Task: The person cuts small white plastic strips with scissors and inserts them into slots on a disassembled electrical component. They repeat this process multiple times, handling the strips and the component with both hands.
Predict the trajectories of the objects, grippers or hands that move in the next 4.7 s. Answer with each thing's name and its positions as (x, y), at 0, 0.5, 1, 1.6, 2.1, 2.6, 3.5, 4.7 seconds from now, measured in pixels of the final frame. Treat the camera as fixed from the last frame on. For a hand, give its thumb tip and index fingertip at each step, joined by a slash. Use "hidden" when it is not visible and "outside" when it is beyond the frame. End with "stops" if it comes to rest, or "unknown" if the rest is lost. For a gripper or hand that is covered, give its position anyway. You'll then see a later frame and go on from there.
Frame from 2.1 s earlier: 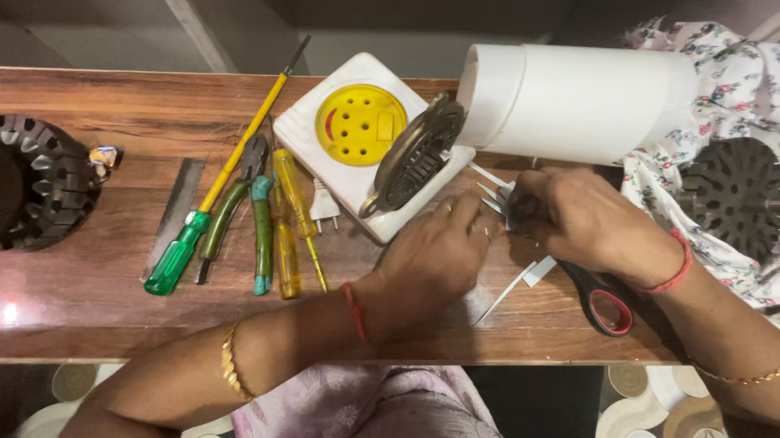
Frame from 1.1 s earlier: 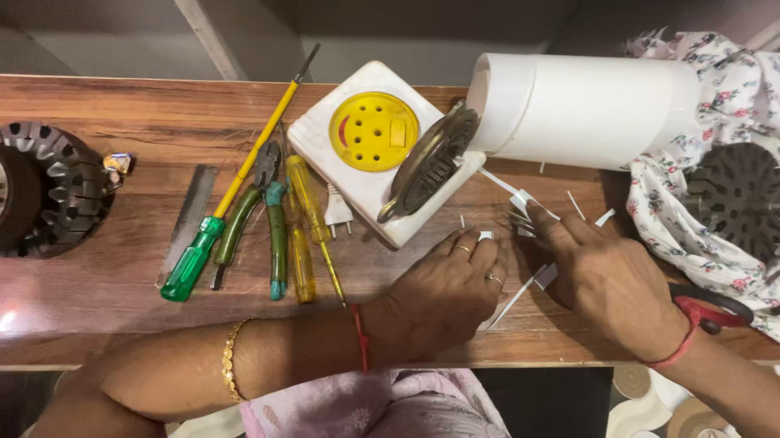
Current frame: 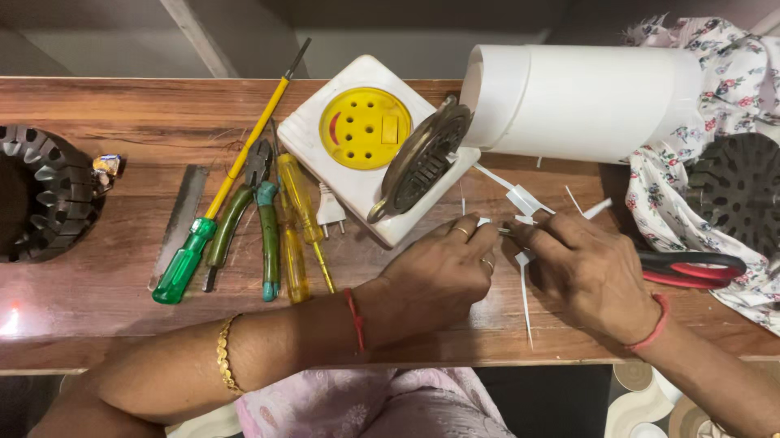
red and black scissors: (643, 260) (637, 262) (635, 268) (635, 273) (632, 277) (631, 273) (633, 253) (631, 256)
left hand: (473, 274)/(463, 267) (472, 288)/(466, 270) (473, 290)/(462, 277) (475, 294)/(461, 282) (484, 288)/(479, 277) (495, 288)/(481, 256) (485, 268)/(499, 183) (483, 261)/(489, 199)

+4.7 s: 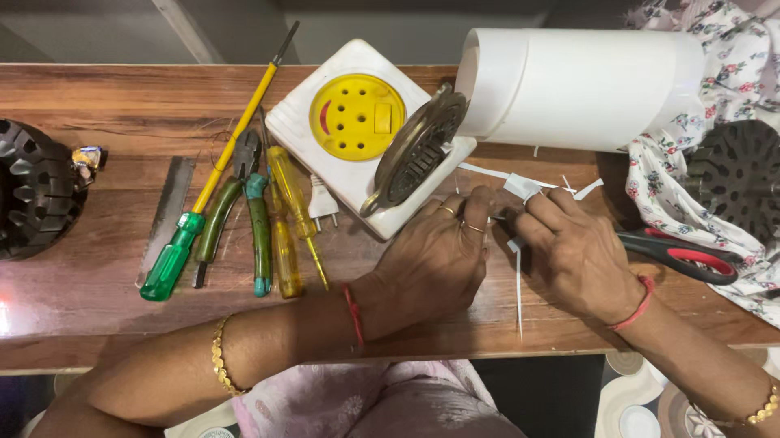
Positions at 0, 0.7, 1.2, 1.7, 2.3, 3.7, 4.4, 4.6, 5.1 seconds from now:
red and black scissors: (626, 241) (624, 246) (622, 249) (622, 250) (647, 252) (625, 276) stops
left hand: (477, 249)/(482, 185) (480, 262)/(476, 183) (483, 265)/(478, 189) (483, 278)/(479, 191) (466, 238)/(483, 173) (457, 218)/(483, 200) (471, 213)/(469, 213) (475, 211)/(477, 213) (482, 217)/(488, 216)
right hand: (524, 242)/(510, 217) (520, 242)/(522, 231) (516, 243)/(513, 225) (521, 247)/(518, 232) (535, 204)/(536, 187) (495, 220)/(499, 208) (497, 231)/(489, 220) (498, 225)/(491, 217) (506, 215)/(503, 219)

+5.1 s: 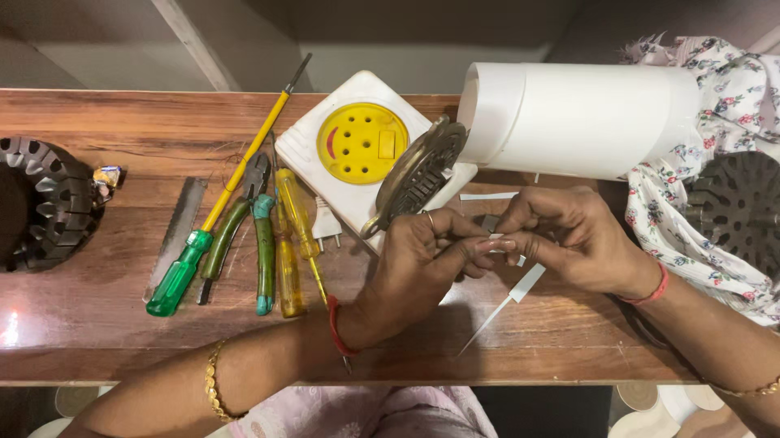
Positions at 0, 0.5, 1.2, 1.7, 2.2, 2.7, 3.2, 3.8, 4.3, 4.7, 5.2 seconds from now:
small white plastic piece: (496, 240) (497, 245) (488, 248) (492, 250) (493, 252) (495, 257) (491, 257) hidden hidden hidden hidden
small white plastic piece: hidden hidden hidden hidden hidden hidden hidden (502, 229) (499, 233) (489, 239) (487, 254)
left hand: (484, 243)/(490, 242) (489, 254)/(493, 254) (489, 254)/(490, 262) (485, 257)/(488, 259) (489, 257)/(492, 262) (490, 259)/(487, 264) (474, 256)/(474, 250) (496, 259)/(495, 239) (484, 243)/(481, 241) (470, 234)/(482, 224) (478, 246)/(486, 239)
right hand: (508, 242)/(506, 246) (513, 244)/(507, 245) (504, 252)/(503, 252) (516, 250)/(510, 251) (515, 254)/(510, 257) (511, 260)/(502, 261) (507, 264)/(503, 259) (519, 223)/(514, 214) (509, 250)/(509, 219) (508, 253)/(501, 251) (506, 259)/(506, 261)

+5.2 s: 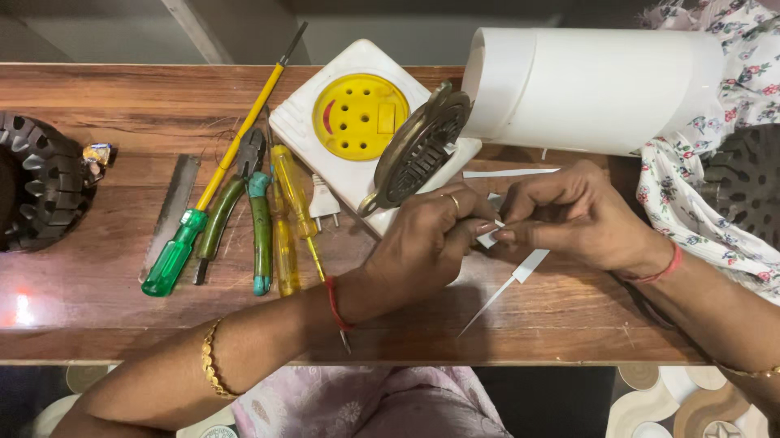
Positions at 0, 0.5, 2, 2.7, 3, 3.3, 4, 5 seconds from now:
red and black scissors: (619, 280) (619, 280) hidden (603, 259) (594, 248) (604, 246) (635, 239) (624, 255)
small white plastic piece: (490, 235) (490, 243) (484, 249) (483, 247) (476, 245) (471, 229) stops
left hand: (481, 226)/(490, 218) (494, 226)/(489, 223) (497, 225)/(490, 240) (471, 245)/(492, 219) (481, 321)/(475, 284) (489, 303)/(480, 248) (489, 307)/(468, 283) (481, 319)/(462, 291)
right hand: (510, 240)/(510, 242) (509, 243)/(517, 251) (503, 259)/(512, 260) (546, 236)/(538, 211) (558, 252)/(545, 211) (566, 235)/(557, 181) (537, 255)/(522, 226) (530, 255)/(524, 239)

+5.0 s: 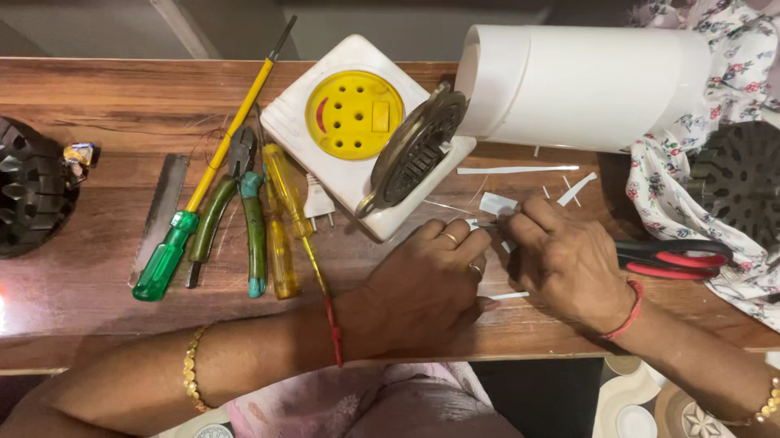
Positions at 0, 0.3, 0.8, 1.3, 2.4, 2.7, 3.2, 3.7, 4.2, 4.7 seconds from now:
red and black scissors: (622, 251) (623, 252) (626, 254) (629, 236) (616, 238) (616, 238) (616, 241) (621, 243) (637, 242) (616, 225)
left hand: (477, 316)/(457, 287) (483, 314)/(460, 287) (483, 316)/(457, 289) (483, 308)/(460, 271) (491, 314)/(470, 200) (493, 317)/(470, 206) (491, 315)/(468, 213) (497, 318)/(470, 208) (472, 276)/(481, 205) (449, 273)/(464, 249)
right hand: (524, 250)/(518, 234) (522, 250)/(513, 229) (519, 247)/(513, 225) (528, 250)/(523, 233) (518, 244)/(506, 229) (509, 245)/(508, 234) (517, 252)/(512, 233) (521, 251)/(508, 228) (540, 229)/(526, 213) (537, 305)/(512, 279)

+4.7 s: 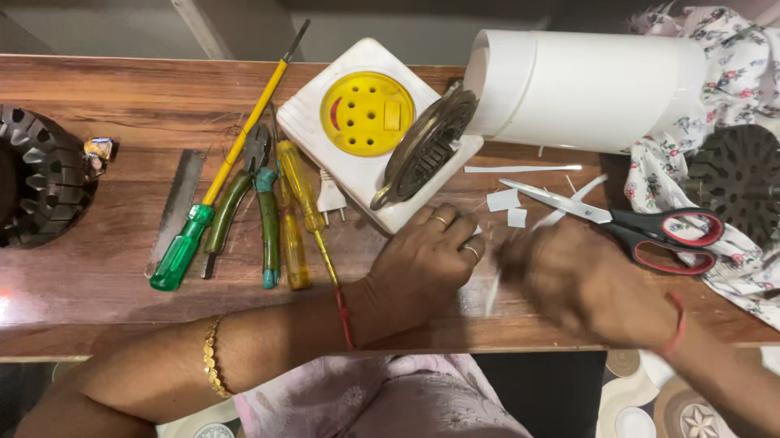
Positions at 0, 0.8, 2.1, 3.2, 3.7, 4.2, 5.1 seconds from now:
small white plastic piece: hidden (486, 199) (484, 214) (484, 217) (480, 219) (461, 225) (469, 207)
left hand: (458, 268)/(473, 244) (478, 218)/(481, 164) (474, 217)/(482, 203) (475, 221)/(477, 227) (471, 220)/(469, 223) (454, 235)/(473, 203) (457, 221)/(463, 201)
right hand: (544, 300)/(520, 274) (503, 209)/(499, 187) (503, 222)/(499, 189) (497, 224)/(500, 206) (497, 232)/(495, 209) (488, 225)/(484, 214) (487, 222)/(485, 216)

